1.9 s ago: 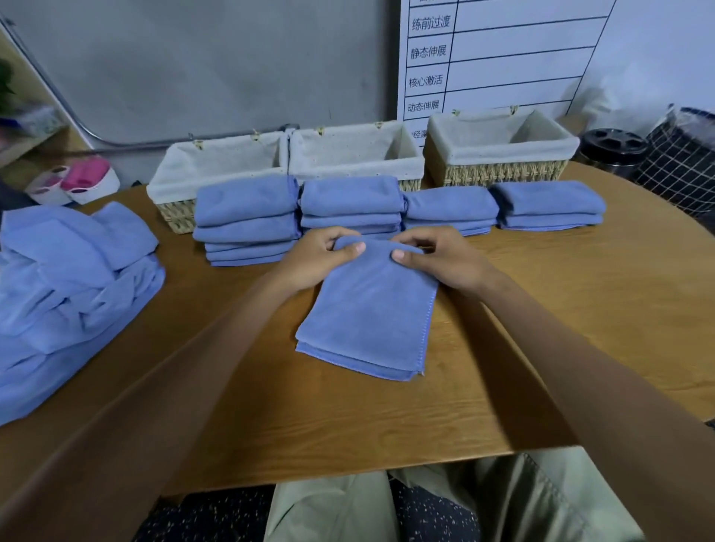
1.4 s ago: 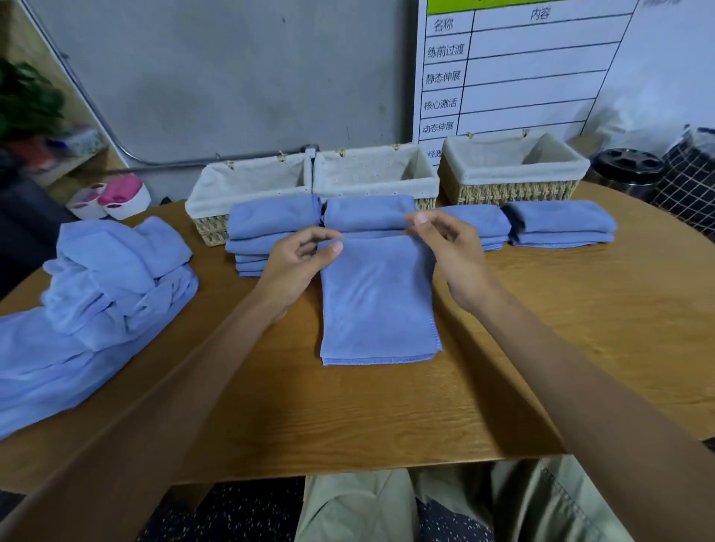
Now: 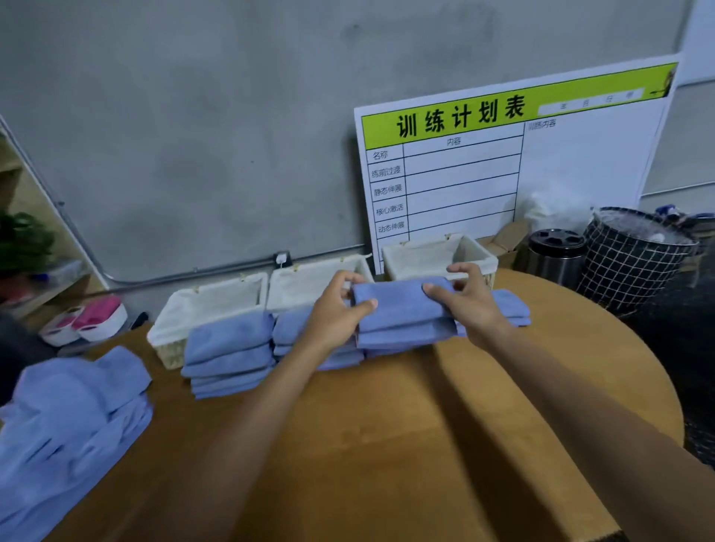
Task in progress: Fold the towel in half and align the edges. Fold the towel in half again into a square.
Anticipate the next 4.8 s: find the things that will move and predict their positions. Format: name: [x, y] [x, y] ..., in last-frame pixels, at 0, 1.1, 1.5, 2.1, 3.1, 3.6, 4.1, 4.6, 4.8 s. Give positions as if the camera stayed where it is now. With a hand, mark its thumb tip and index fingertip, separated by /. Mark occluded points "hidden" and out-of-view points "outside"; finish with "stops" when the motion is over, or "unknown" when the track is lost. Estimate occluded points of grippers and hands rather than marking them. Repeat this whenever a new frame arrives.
blue folded towel: [402, 305] [394, 316] [391, 314] [406, 302] stops
blue towel with printed logo: hidden hidden hidden [33, 422] [85, 430] [285, 389] [331, 389] [272, 367] [327, 428]
left hand: [376, 302]/[367, 287] [378, 313]/[365, 308] [376, 311]/[366, 305] [88, 423]/[96, 411] [106, 374]/[113, 375] [282, 291]/[284, 307] [237, 219]/[219, 243] [125, 219]/[105, 234] [234, 294]/[232, 289]
right hand: [424, 286]/[445, 272] [404, 304]/[422, 290] [410, 303]/[418, 295] [187, 378]/[196, 375] [138, 370]/[134, 379] [321, 280]/[309, 286] [316, 240]/[339, 263] [353, 233]/[398, 267] [313, 257]/[338, 276]

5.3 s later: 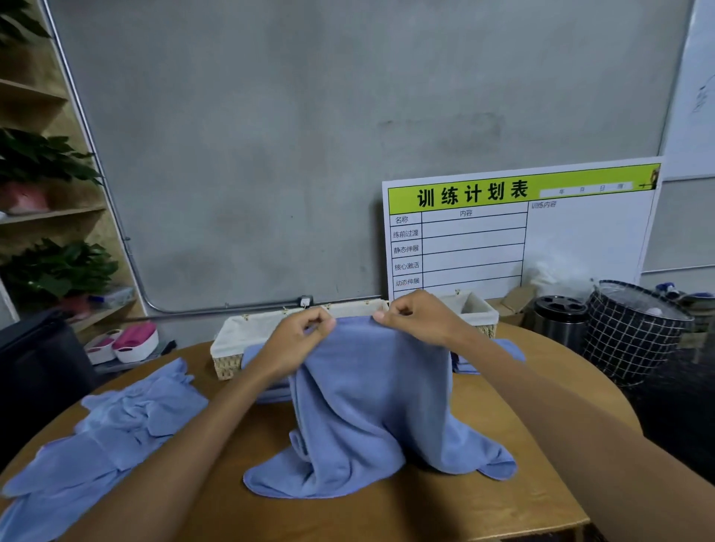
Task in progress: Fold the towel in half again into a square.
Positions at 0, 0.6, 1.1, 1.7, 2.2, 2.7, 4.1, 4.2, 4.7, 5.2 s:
blue towel with printed logo: [374, 402] [341, 346] [333, 331] [368, 462] [368, 482] stops
left hand: [334, 321]/[327, 337] [269, 274]/[254, 287] [227, 242]/[203, 247] [285, 390]/[271, 396] [276, 419]/[273, 421] [278, 430]/[274, 413] [247, 416]/[248, 404] [245, 417]/[247, 405] [252, 423]/[257, 420] [261, 411]/[259, 412]
right hand: [374, 314]/[404, 330] [394, 264]/[433, 278] [427, 220]/[480, 237] [421, 350]/[454, 359] [436, 389]/[448, 396] [444, 401]/[440, 387] [443, 390]/[446, 382] [446, 392]/[446, 381] [447, 389]/[449, 387] [440, 386]/[445, 385]

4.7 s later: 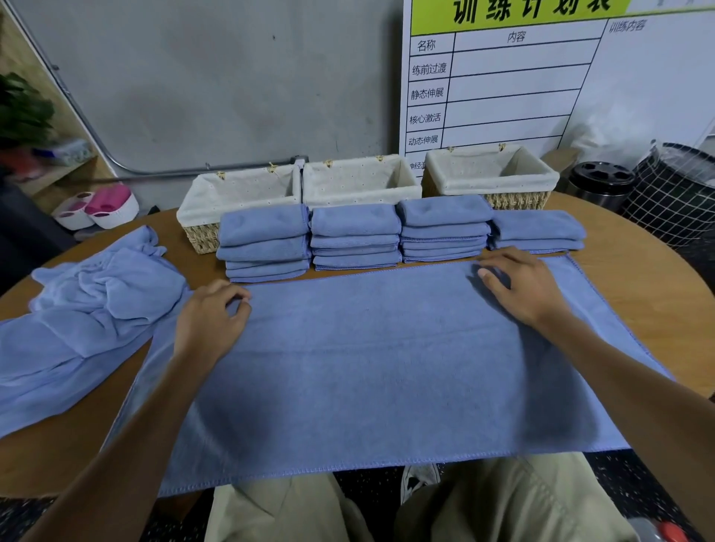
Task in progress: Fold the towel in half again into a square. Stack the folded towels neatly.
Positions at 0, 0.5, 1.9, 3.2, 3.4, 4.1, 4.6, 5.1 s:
blue towel with printed logo: [378, 369] [378, 368] [384, 341] [388, 358] [385, 358] [386, 363] [386, 362] [370, 352]
left hand: [241, 304]/[247, 301] [251, 290]/[249, 291] [245, 299]/[233, 304] [218, 385]/[233, 366] [220, 379]/[233, 365] [216, 384]/[222, 385] [263, 389]/[268, 342] [408, 362]/[404, 320]
right hand: [484, 270]/[483, 268] [471, 266]/[477, 264] [498, 270]/[501, 277] [539, 348]/[541, 346] [530, 348]/[528, 349] [543, 360]/[544, 362] [534, 361]/[538, 361] [572, 331]/[569, 314]

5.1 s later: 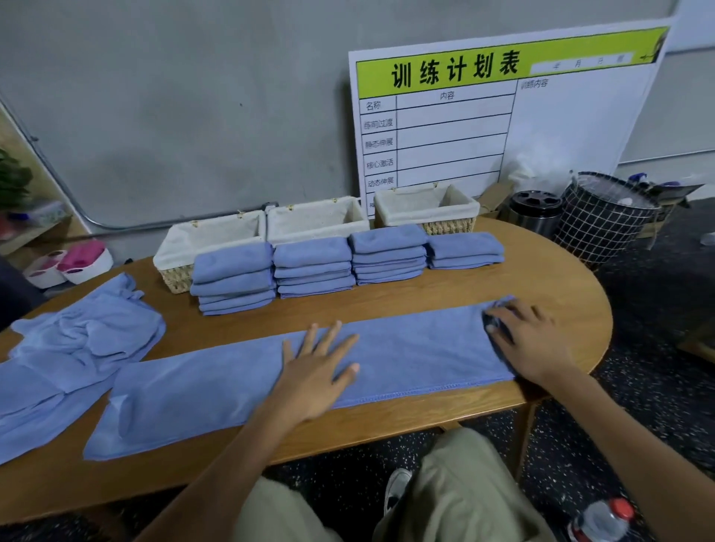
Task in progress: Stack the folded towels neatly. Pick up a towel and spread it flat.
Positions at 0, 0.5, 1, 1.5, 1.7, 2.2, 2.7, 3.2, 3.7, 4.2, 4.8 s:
blue towel with printed logo: [330, 363] [325, 364] [357, 358] [361, 355] [360, 354] [358, 350] [327, 353] [323, 360] [349, 359] [359, 356] [360, 356]
left hand: [358, 364]/[357, 332] [408, 305]/[406, 306] [517, 299]/[516, 306] [518, 291]/[507, 302] [515, 282]/[503, 291] [515, 296]/[514, 297] [500, 339]/[497, 308] [435, 345]/[421, 310] [371, 356]/[359, 322] [290, 363]/[282, 336] [215, 383]/[194, 358]
right hand: [494, 328]/[492, 314] [501, 307]/[513, 290] [507, 304]/[516, 315] [520, 290]/[532, 289] [519, 301]/[535, 290] [538, 325]/[540, 311] [548, 322]/[543, 316] [471, 320]/[468, 302] [381, 333]/[378, 312] [317, 337]/[308, 313] [298, 354]/[297, 328]

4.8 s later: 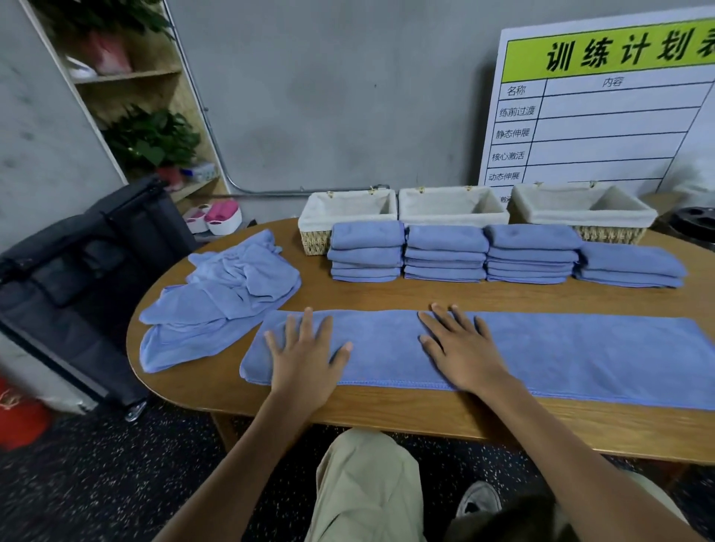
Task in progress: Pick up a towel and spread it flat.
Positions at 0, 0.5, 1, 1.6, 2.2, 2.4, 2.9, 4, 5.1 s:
blue towel with printed logo: [492, 353] [486, 354] [462, 351] [464, 347] [492, 350] [493, 353] [499, 352] [358, 343] [365, 345]
left hand: [350, 342]/[329, 315] [317, 341]/[304, 312] [480, 337]/[472, 307] [557, 322]/[538, 316] [675, 331]/[664, 322] [692, 323]/[683, 316] [669, 280]/[682, 272] [281, 244]/[297, 282] [338, 322]/[326, 296]
right hand: [425, 335]/[423, 309] [424, 336]/[422, 309] [507, 334]/[507, 311] [703, 356]/[661, 323] [711, 357]/[710, 340] [704, 357]/outside outside [260, 337]/[266, 351] [419, 319]/[421, 299]

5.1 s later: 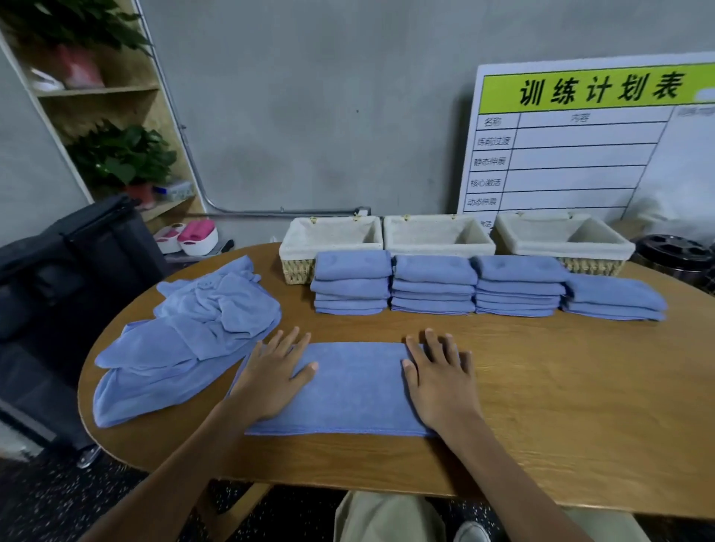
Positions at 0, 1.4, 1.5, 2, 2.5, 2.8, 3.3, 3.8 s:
blue towel with printed logo: [352, 388] [472, 386] [473, 384] [458, 380] [412, 368] [392, 380] [417, 387] [461, 372]
left hand: [322, 364]/[309, 331] [551, 336]/[549, 331] [551, 330]/[555, 320] [501, 265]/[513, 285] [359, 259]/[385, 291] [371, 309]/[382, 309] [409, 368]/[397, 340] [463, 310]/[462, 312]
right hand: [410, 360]/[410, 335] [567, 363]/[581, 365] [570, 364]/[586, 358] [536, 347]/[555, 324] [367, 364]/[374, 354] [408, 343]/[404, 348] [448, 377]/[463, 356] [484, 335]/[488, 327]

